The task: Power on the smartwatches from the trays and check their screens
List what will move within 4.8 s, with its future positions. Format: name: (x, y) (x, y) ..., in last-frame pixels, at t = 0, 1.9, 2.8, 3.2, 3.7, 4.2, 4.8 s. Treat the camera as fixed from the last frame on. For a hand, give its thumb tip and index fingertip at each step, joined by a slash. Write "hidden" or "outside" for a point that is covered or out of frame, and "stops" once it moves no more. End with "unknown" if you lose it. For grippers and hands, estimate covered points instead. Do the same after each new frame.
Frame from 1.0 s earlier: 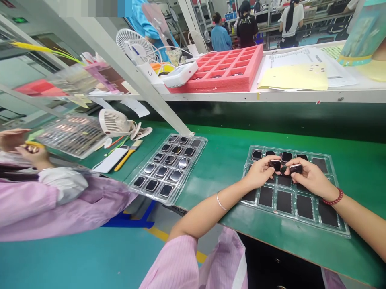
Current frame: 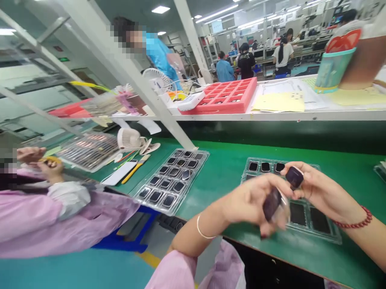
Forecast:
square black smartwatch: (274, 206) (258, 176) (265, 176) (269, 173) (268, 176) (272, 177) (266, 177)
square black smartwatch: (294, 177) (305, 177) (283, 178) (281, 175) (279, 176) (281, 177) (282, 178)
left hand: (270, 221)/(286, 192) (251, 195)/(266, 171) (267, 181)/(270, 170) (270, 179)/(269, 162) (272, 180)/(271, 167) (273, 184)/(273, 171) (269, 181)/(271, 171)
right hand: (302, 174)/(287, 170) (302, 184)/(290, 167) (281, 180)/(275, 171) (281, 179)/(275, 168) (278, 182)/(273, 172) (279, 184)/(274, 174) (280, 180)/(275, 173)

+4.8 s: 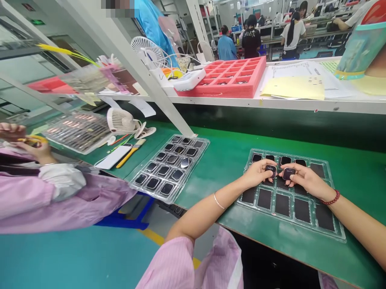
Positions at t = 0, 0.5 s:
square black smartwatch: (289, 173) (319, 167)
right hand: (287, 176)/(280, 168) (312, 174)/(309, 160)

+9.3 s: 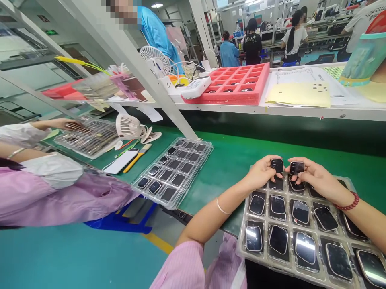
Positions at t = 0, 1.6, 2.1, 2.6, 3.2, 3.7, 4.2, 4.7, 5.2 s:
silver-rimmed smartwatch: (277, 165) hidden (278, 173) (277, 169) (277, 171) (277, 165) (277, 171) stops
silver-rimmed smartwatch: (297, 168) hidden (295, 177) (299, 176) (295, 177) (298, 172) (296, 176) stops

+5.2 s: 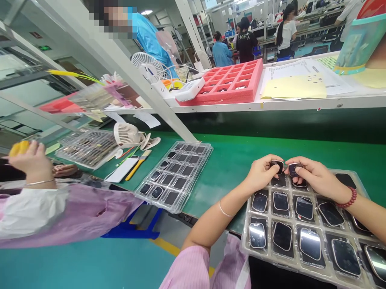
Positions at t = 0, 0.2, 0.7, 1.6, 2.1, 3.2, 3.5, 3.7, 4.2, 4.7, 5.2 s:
silver-rimmed smartwatch: (276, 167) (275, 163) (274, 161) (275, 163) (276, 161) (279, 163) (281, 164) (281, 164) (282, 164) (276, 165) (262, 174)
silver-rimmed smartwatch: (296, 170) (295, 167) (293, 167) (294, 168) (294, 165) (294, 165) (292, 167) (291, 168) (291, 167) (297, 169) (281, 177)
left hand: (280, 167)/(283, 161) (279, 167)/(281, 157) (278, 169)/(281, 155) (280, 167)/(283, 156) (276, 171)/(282, 152) (285, 169)/(279, 149) (284, 171)/(281, 152) (285, 172)/(282, 154) (285, 172)/(283, 158) (280, 168)/(282, 157) (265, 172)/(265, 168)
right hand: (292, 167)/(284, 165) (291, 169)/(285, 159) (290, 174)/(284, 161) (292, 171)/(284, 161) (292, 171)/(285, 157) (293, 169)/(287, 158) (291, 172)/(285, 161) (291, 173)/(285, 162) (291, 174)/(284, 161) (293, 170)/(285, 161) (278, 170)/(278, 171)

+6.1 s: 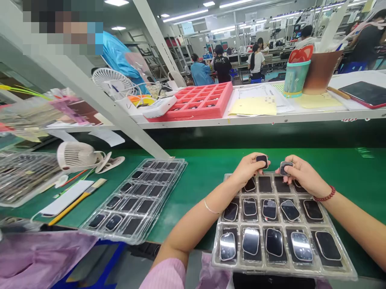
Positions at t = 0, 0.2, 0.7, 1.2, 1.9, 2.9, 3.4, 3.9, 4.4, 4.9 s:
silver-rimmed smartwatch: (262, 161) (268, 163) (267, 166) (267, 168) (266, 170) (266, 171) (265, 166) (264, 167) (266, 171) (266, 167)
silver-rimmed smartwatch: (286, 169) (280, 162) (281, 166) (282, 166) (283, 169) (285, 171) (286, 169) (281, 171) stops
left hand: (268, 164)/(269, 158) (268, 164)/(270, 155) (268, 165)/(271, 160) (267, 174)/(272, 162) (270, 171)/(273, 167) (268, 171)/(273, 166) (262, 171)/(270, 163) (267, 173)/(270, 159) (266, 165)/(273, 163) (269, 172)/(273, 160)
right hand: (282, 166)/(285, 166) (283, 162)/(276, 155) (282, 166)/(276, 159) (280, 169)/(275, 161) (279, 168)/(275, 167) (280, 167)/(276, 167) (279, 172)/(277, 169) (278, 175)/(272, 166) (281, 166)/(275, 169) (279, 170)/(274, 166)

